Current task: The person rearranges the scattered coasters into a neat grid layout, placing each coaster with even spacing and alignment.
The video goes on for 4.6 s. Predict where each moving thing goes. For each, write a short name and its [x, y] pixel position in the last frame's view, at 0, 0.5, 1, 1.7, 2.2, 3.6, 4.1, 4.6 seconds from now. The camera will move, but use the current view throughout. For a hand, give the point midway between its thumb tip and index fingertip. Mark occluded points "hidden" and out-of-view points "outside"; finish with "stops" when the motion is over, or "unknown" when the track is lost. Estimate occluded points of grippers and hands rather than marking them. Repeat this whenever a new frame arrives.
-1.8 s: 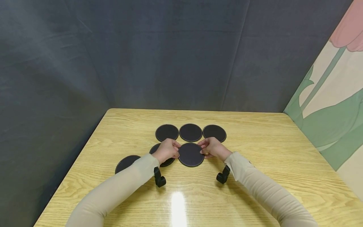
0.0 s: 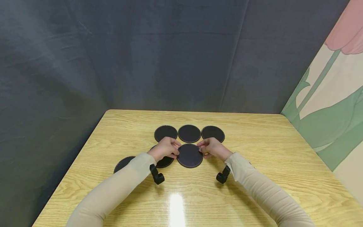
left hand: [184, 149] [181, 143] [172, 138] [147, 137] [129, 142] [120, 160] [121, 163] [122, 165]
right hand: [203, 148] [202, 139] [197, 134] [177, 131] [161, 138] [145, 159] [144, 160] [142, 162]

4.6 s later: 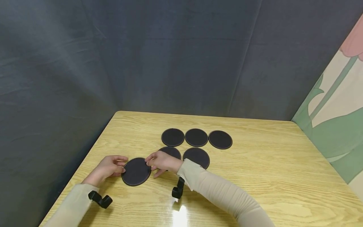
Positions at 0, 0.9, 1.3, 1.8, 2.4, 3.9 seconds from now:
round black coaster: [136, 172] [139, 165] [142, 159] [151, 152] [165, 146] [199, 144]
left hand: [130, 166] [132, 159] [135, 153] [143, 146] [156, 141] [191, 139]
right hand: [150, 163] [152, 161] [156, 156] [167, 147] [181, 142] [216, 142]

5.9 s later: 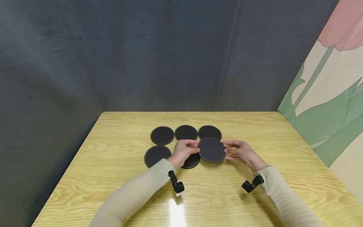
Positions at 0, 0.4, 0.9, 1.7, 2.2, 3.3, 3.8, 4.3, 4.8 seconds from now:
left hand: [203, 146] [206, 148] [207, 150] [207, 151] stops
right hand: [228, 147] [229, 149] [230, 150] [229, 152] stops

